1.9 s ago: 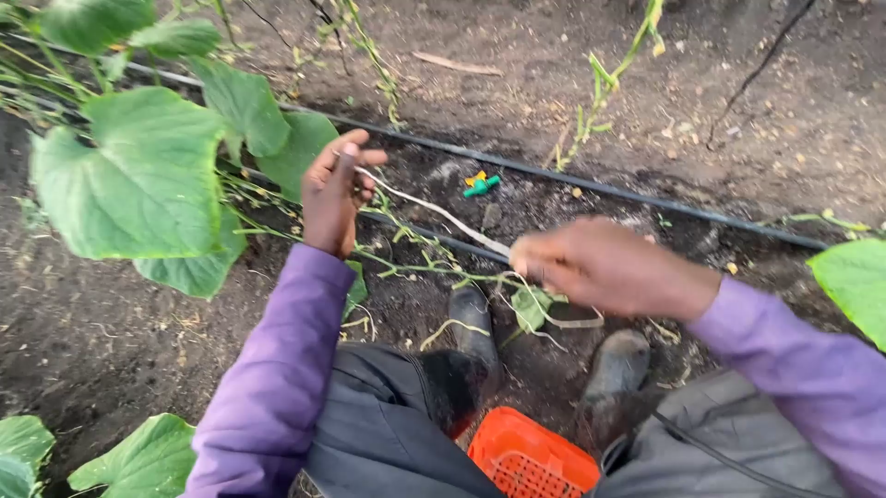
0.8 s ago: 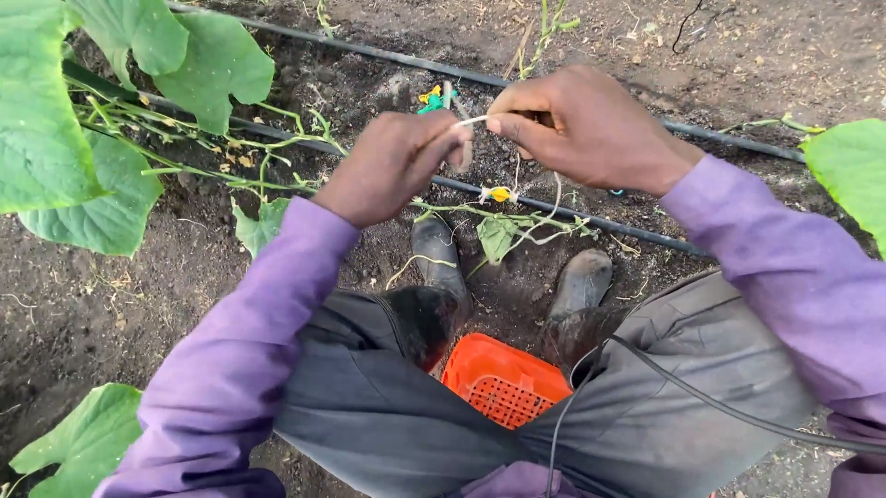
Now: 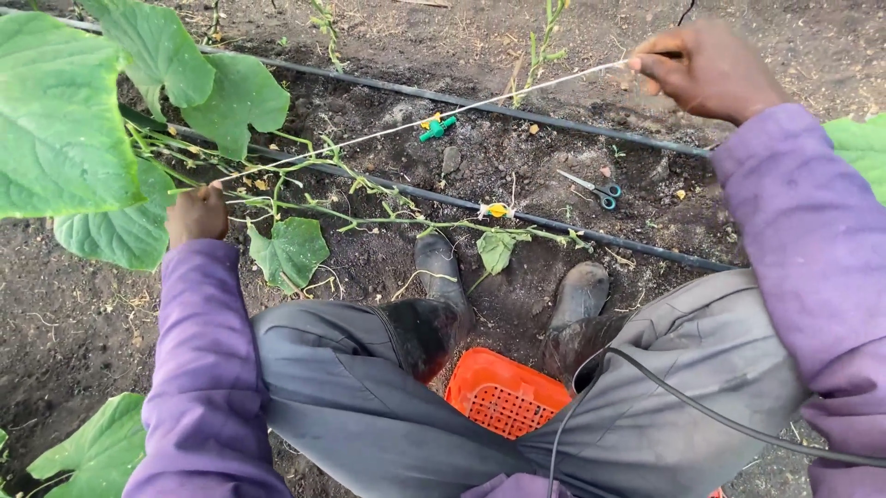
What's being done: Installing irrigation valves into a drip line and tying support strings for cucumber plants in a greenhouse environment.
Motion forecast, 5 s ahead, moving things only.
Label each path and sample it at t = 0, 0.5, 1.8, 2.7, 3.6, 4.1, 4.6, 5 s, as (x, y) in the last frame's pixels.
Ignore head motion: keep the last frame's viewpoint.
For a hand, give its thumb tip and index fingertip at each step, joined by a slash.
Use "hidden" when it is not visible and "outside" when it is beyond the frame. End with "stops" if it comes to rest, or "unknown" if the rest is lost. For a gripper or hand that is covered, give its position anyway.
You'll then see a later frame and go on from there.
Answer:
white string: (443, 116) (442, 166) (427, 175) (425, 150) (447, 117) (470, 126) (461, 113) (457, 132)
left hand: (216, 186)/(225, 209) (277, 248)/(275, 248) (448, 114)/(452, 128) (444, 106)/(454, 118) (445, 107)/(449, 117) (461, 108)/(464, 117) (446, 92)/(444, 102) (444, 95)/(466, 83)
right hand: (632, 62)/(628, 67) (638, 44)/(642, 51) (530, 77)/(522, 92) (553, 43)/(556, 62) (518, 47)/(525, 53) (493, 99)/(489, 105) (473, 110)/(483, 101) (469, 125)/(488, 125)

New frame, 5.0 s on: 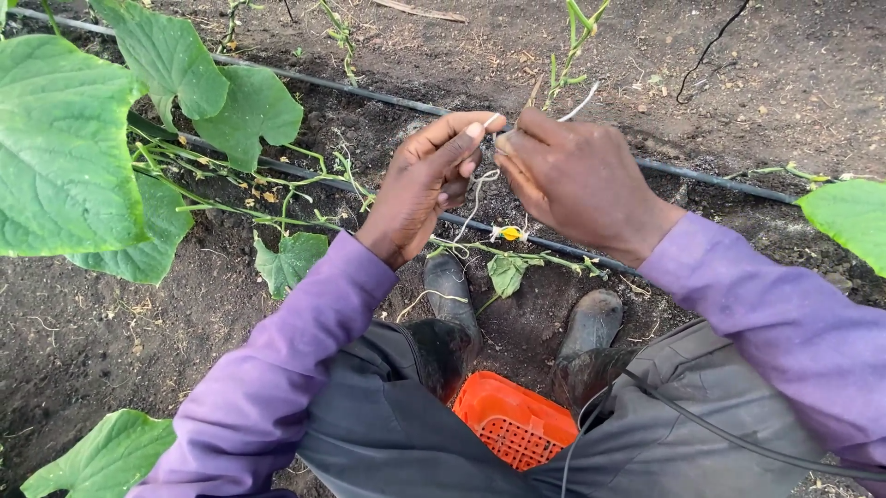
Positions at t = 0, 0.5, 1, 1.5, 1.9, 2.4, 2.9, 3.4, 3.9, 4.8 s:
white string: (485, 169) (494, 169) (485, 161) (499, 167) (499, 179) (500, 183) (485, 184) (470, 164) (493, 177) (467, 173)
left hand: (476, 133)/(498, 120) (497, 161)/(515, 162) (484, 153)/(485, 153) (494, 142)/(494, 147) (500, 154)/(499, 155) (485, 158)/(494, 150) (505, 163)/(496, 174) (470, 156)/(459, 166) (481, 163)/(490, 168) (478, 160)/(452, 157)
right hand: (498, 162)/(517, 161) (510, 161)/(500, 158) (492, 150)/(479, 154) (505, 151)/(514, 128) (498, 156)/(514, 156) (507, 161)/(509, 152) (507, 160)/(529, 163) (586, 107)/(590, 107) (519, 157)/(502, 160) (522, 161)/(487, 183)

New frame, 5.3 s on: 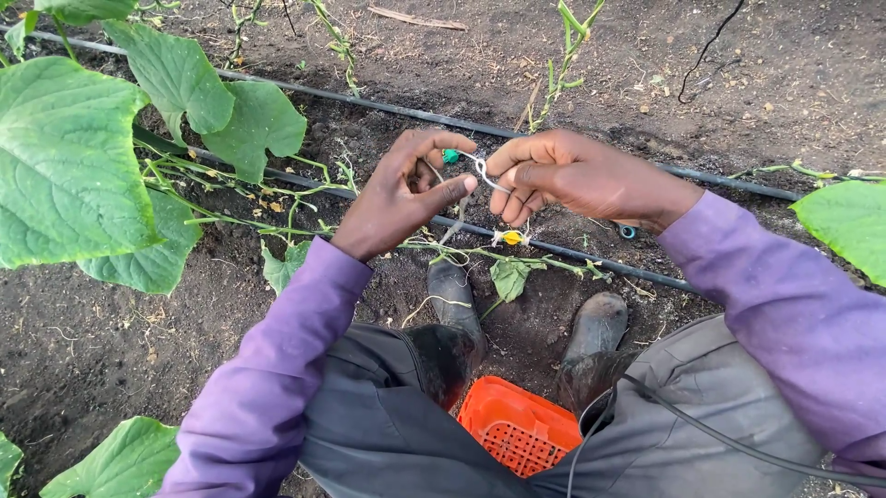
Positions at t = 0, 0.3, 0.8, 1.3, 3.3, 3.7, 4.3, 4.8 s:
white string: (465, 187) (458, 199) (466, 191) (483, 188) (462, 170) (562, 89) (529, 88) (529, 215)
left hand: (471, 180)/(468, 145) (465, 170)/(469, 164) (466, 177)/(478, 171) (472, 179)/(465, 172) (387, 123)/(361, 151) (374, 161)/(369, 190) (390, 172)/(382, 198) (489, 200)/(484, 219)
right hand: (508, 176)/(479, 190) (504, 184)/(484, 193) (504, 173)/(489, 187) (492, 172)/(495, 200) (503, 181)/(513, 223) unknown

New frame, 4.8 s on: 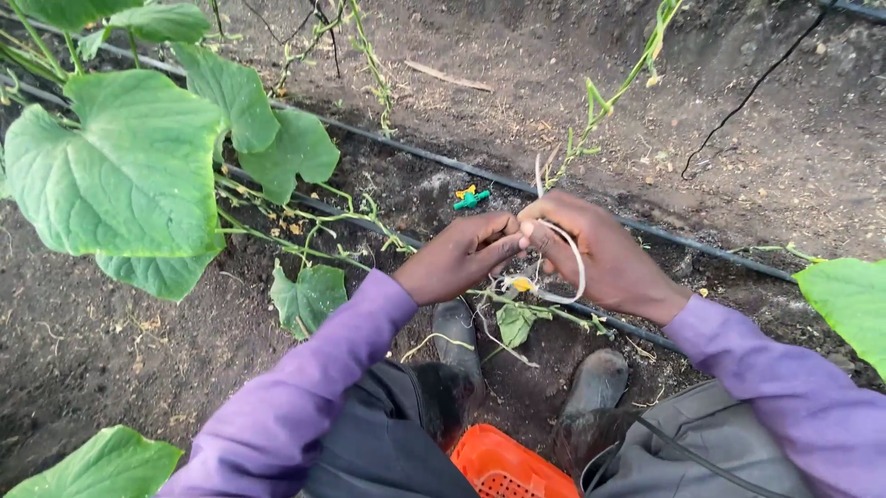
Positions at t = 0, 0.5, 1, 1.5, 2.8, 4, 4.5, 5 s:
white string: (561, 256) (620, 247) (691, 131) (719, 113) (572, 237) (610, 275) (565, 347) (535, 383)
left hand: (524, 238)/(516, 255) (480, 232)/(485, 242) (406, 218)/(407, 227) (382, 213)/(385, 215) (377, 240)/(386, 240) unknown
right hand: (525, 228)/(516, 238) (568, 229)/(568, 242) (717, 124)/(714, 142) (753, 103)/(749, 125) (631, 237)/(629, 250) (638, 254)/(626, 247) (587, 318)/(579, 320) (562, 335)/(550, 328)

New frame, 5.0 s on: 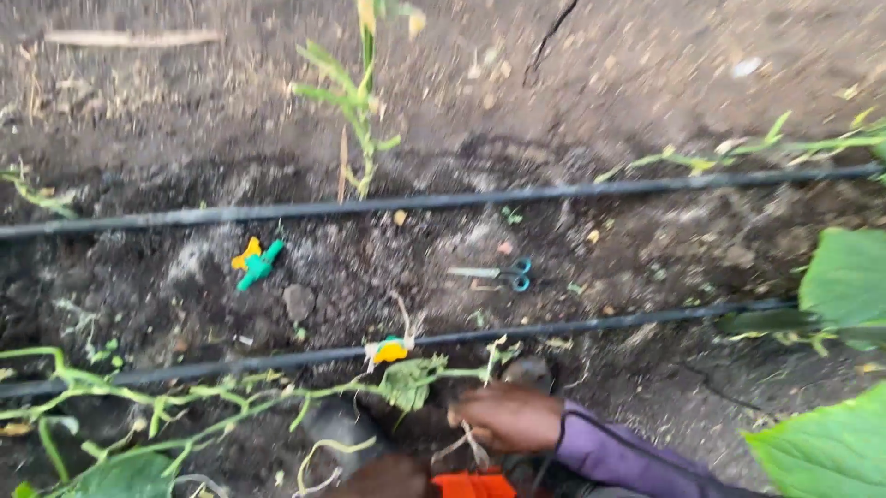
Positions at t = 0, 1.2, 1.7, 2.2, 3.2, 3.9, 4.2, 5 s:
white string: (464, 443) (442, 448) stops
left hand: (425, 489)/(423, 484) (405, 217)/(413, 210) (411, 375)/(429, 366) (367, 403)/(392, 380) (342, 429)/(361, 402) (331, 430)/(348, 405) stops
right hand: (468, 429)/(450, 421) (515, 292)/(513, 277) (507, 232)/(511, 223) (516, 225)/(522, 228) (380, 216)/(379, 231) (373, 227)/(375, 226) (379, 222)/(381, 232) (488, 291)/(491, 300)

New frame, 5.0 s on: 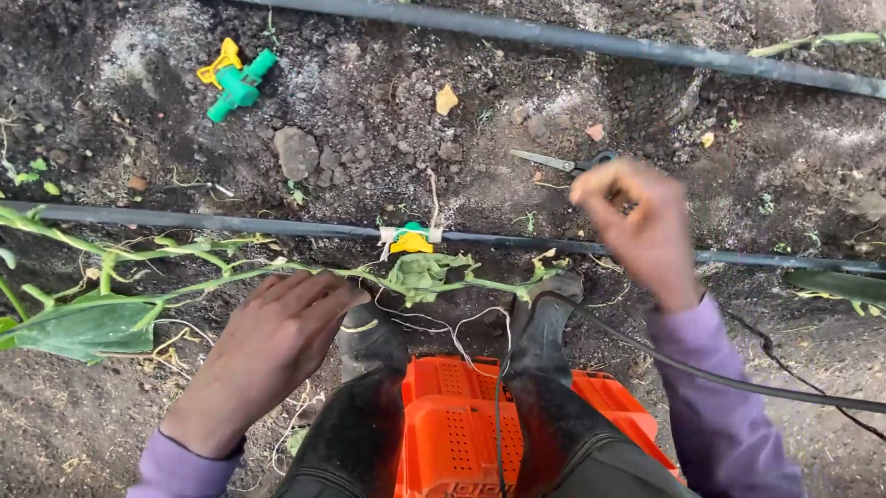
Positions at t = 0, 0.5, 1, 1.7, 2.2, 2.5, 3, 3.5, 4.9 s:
left hand: (345, 325)/(368, 295) (356, 322)/(379, 293) (347, 320)/(367, 290) (354, 323)/(371, 293) (350, 323)/(367, 291) (347, 324)/(364, 291) (342, 323)/(361, 291) (341, 323)/(361, 289) (370, 320)/(383, 266)
right hand: (581, 186)/(580, 200) (540, 219)/(542, 228) (697, 38)/(740, 31) (561, 268)/(561, 259) (552, 270)/(551, 270) (552, 268)/(543, 262) (547, 270)/(551, 272) (548, 276)/(536, 261) (562, 264)/(579, 273)

